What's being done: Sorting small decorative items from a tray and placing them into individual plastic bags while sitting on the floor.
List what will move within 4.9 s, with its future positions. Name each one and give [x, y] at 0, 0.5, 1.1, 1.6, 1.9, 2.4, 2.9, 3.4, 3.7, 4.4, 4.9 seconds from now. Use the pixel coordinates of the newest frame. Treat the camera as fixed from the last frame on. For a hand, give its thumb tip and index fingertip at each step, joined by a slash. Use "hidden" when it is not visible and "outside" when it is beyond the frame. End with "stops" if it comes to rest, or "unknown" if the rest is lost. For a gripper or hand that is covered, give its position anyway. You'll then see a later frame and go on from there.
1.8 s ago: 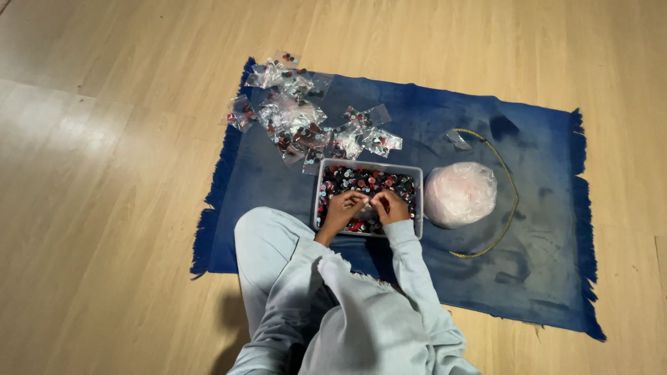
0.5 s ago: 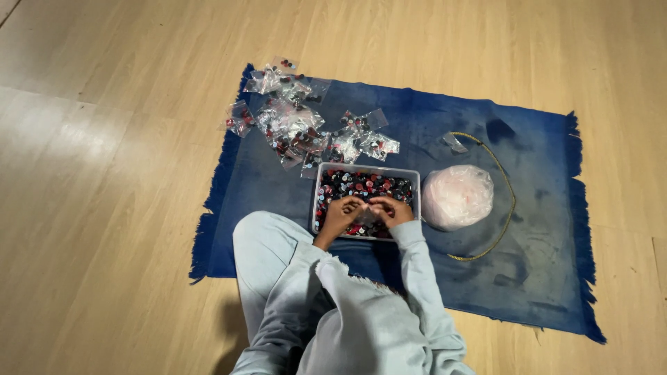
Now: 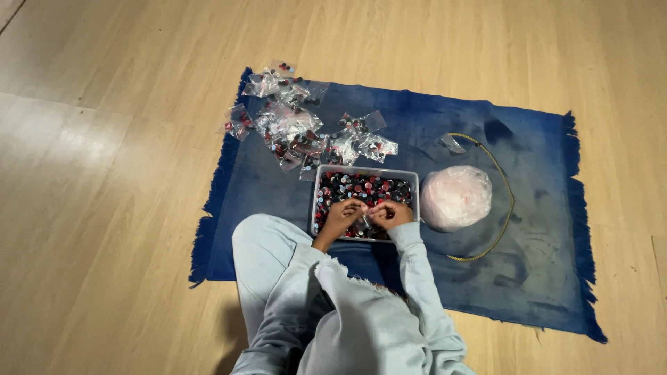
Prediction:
small clear plastic zip bag: [365, 218] [365, 217] [366, 216] [365, 216] [365, 216] [363, 217] [361, 218] [364, 217] [365, 216] [364, 217] [377, 201]
left hand: [365, 210]/[367, 207] [363, 207]/[365, 207] [364, 208]/[361, 202] [364, 210]/[365, 206] [364, 210]/[364, 204] [363, 206]/[361, 204] [364, 209]/[363, 210] [364, 207]/[362, 210] [364, 205]/[363, 210] [366, 208]/[362, 209] [373, 189]/[372, 192]
right hand: [372, 217]/[374, 212] [371, 215]/[369, 212] [371, 212]/[374, 210] [366, 213]/[371, 210] [370, 210]/[373, 207] [368, 211]/[369, 207] [366, 209]/[365, 202] [372, 208]/[371, 205] [373, 210]/[372, 205] [370, 209]/[370, 205] [383, 192]/[382, 189]

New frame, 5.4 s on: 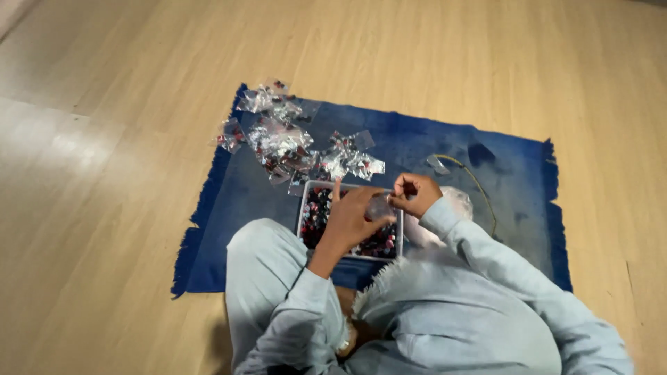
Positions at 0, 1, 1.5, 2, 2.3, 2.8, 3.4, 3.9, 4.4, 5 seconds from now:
small clear plastic zip bag: [379, 206] [342, 206] [344, 197] [352, 203] [352, 203] [351, 206] [345, 197] [343, 202] [351, 218] [354, 216]
left hand: [392, 219]/[384, 194] [347, 213]/[343, 201] [345, 198]/[341, 187] [350, 214]/[355, 195] [343, 217]/[353, 186] [351, 217]/[353, 195] [353, 203]/[346, 189] [347, 210]/[343, 192] [356, 227]/[356, 214] [354, 224]/[358, 207]
right hand: [391, 199]/[400, 195] [352, 231]/[359, 216] [353, 219]/[361, 213] [349, 211]/[352, 208] [349, 212]/[350, 207] [353, 213]/[353, 211] [350, 237]/[346, 228] [361, 219]/[363, 212] [355, 218]/[354, 218] [355, 221]/[357, 216]

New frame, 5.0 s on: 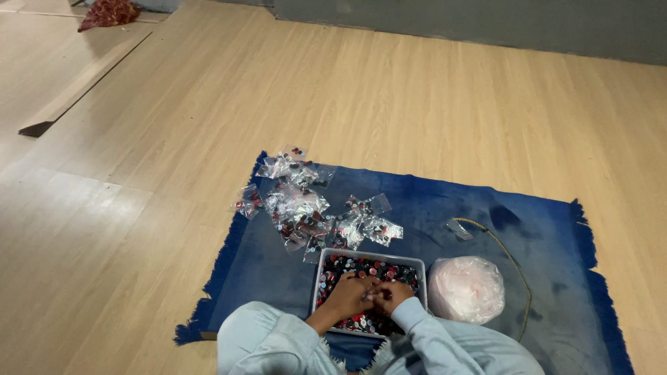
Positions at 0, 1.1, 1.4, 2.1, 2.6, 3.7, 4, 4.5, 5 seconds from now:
small clear plastic zip bag: [372, 292] [359, 269] [360, 277] [368, 286] [365, 280] [369, 280] [365, 275] [365, 284] [357, 264]
left hand: [373, 303]/[376, 283] [367, 276]/[362, 252] [365, 286]/[364, 270] [369, 297]/[370, 274] [369, 290]/[370, 272] [377, 289]/[370, 278] [373, 283]/[363, 271] [370, 292]/[371, 275] [370, 269]/[363, 248]
right hand: [373, 296]/[375, 291] [375, 304]/[374, 296] [373, 291]/[371, 284] [371, 290]/[373, 283] [387, 296]/[393, 278] [373, 302]/[373, 297] [375, 302]/[371, 298] [375, 286]/[376, 282] [380, 295]/[380, 280]

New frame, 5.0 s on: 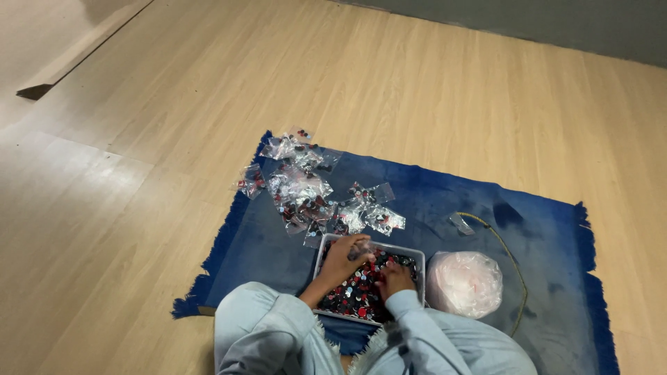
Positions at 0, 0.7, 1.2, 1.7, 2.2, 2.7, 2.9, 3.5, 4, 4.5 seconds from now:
small clear plastic zip bag: [361, 251] [355, 246] [359, 254] [372, 264] [362, 258] [362, 257] [362, 258] [367, 266] [357, 253] [362, 259]
left hand: [373, 257]/[368, 236] [363, 244]/[364, 232] [367, 257]/[365, 240] [370, 275]/[371, 261] [370, 261]/[368, 242] [368, 260]/[365, 242] [367, 260]/[365, 243] [371, 272]/[371, 257] [364, 255]/[363, 240] [368, 263]/[368, 246]
right hand: [379, 283]/[380, 269] [374, 302]/[371, 296] [375, 280]/[377, 271] [378, 262]/[382, 257] [392, 272]/[400, 261] [367, 281]/[363, 275] [374, 278]/[368, 270] [373, 266]/[377, 262] [354, 309]/[349, 292] [370, 288]/[376, 282]

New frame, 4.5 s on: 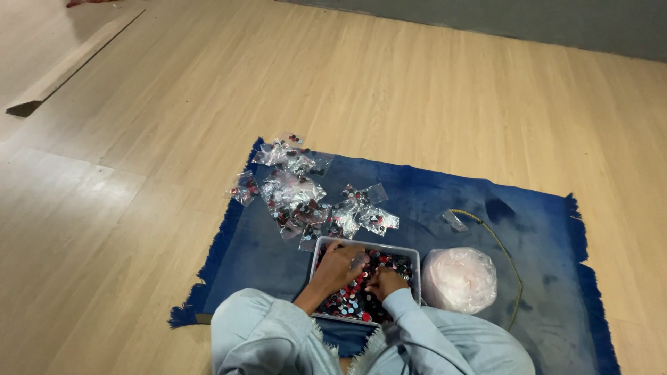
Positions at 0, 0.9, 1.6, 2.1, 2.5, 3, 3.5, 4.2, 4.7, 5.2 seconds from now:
left hand: [363, 266]/[362, 248] [356, 276]/[364, 260] [355, 267]/[360, 254] [363, 271]/[355, 262] [366, 280]/[361, 253] [363, 284]/[364, 262] [360, 273]/[358, 255] [362, 281]/[358, 259] [359, 269]/[353, 249] [357, 264]/[347, 244]
right hand: [368, 290]/[373, 284] [382, 265]/[376, 257] [371, 275]/[376, 265] [376, 287]/[374, 282] [375, 267]/[376, 256] [364, 277]/[368, 261] [373, 274]/[377, 264] [365, 270]/[370, 268] [362, 276]/[366, 265] [365, 301]/[362, 297]

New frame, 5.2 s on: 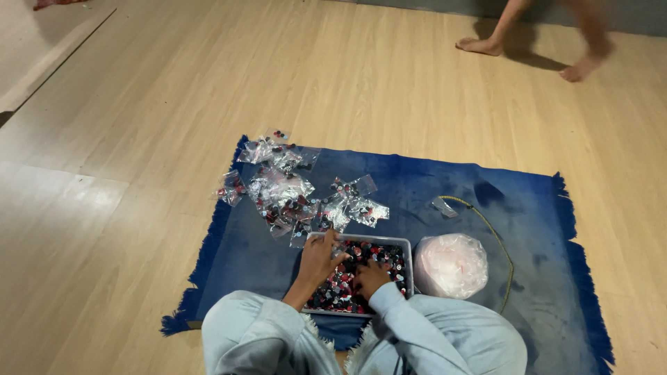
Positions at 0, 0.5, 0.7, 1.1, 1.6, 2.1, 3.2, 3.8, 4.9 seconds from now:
left hand: [348, 257]/[337, 238] [347, 259]/[338, 239] [350, 270]/[342, 246] [353, 272]/[348, 244] [353, 269]/[347, 244] [349, 266]/[346, 242] [342, 244]/[329, 228] [348, 257]/[339, 233] [353, 268]/[344, 242]
right hand: [359, 293]/[357, 289] [360, 279]/[352, 268] [361, 267]/[364, 263] [365, 261]/[369, 251] [362, 287]/[375, 286] [356, 271]/[358, 267] [327, 297]/[324, 280] [362, 285]/[360, 280] [364, 256]/[367, 247]

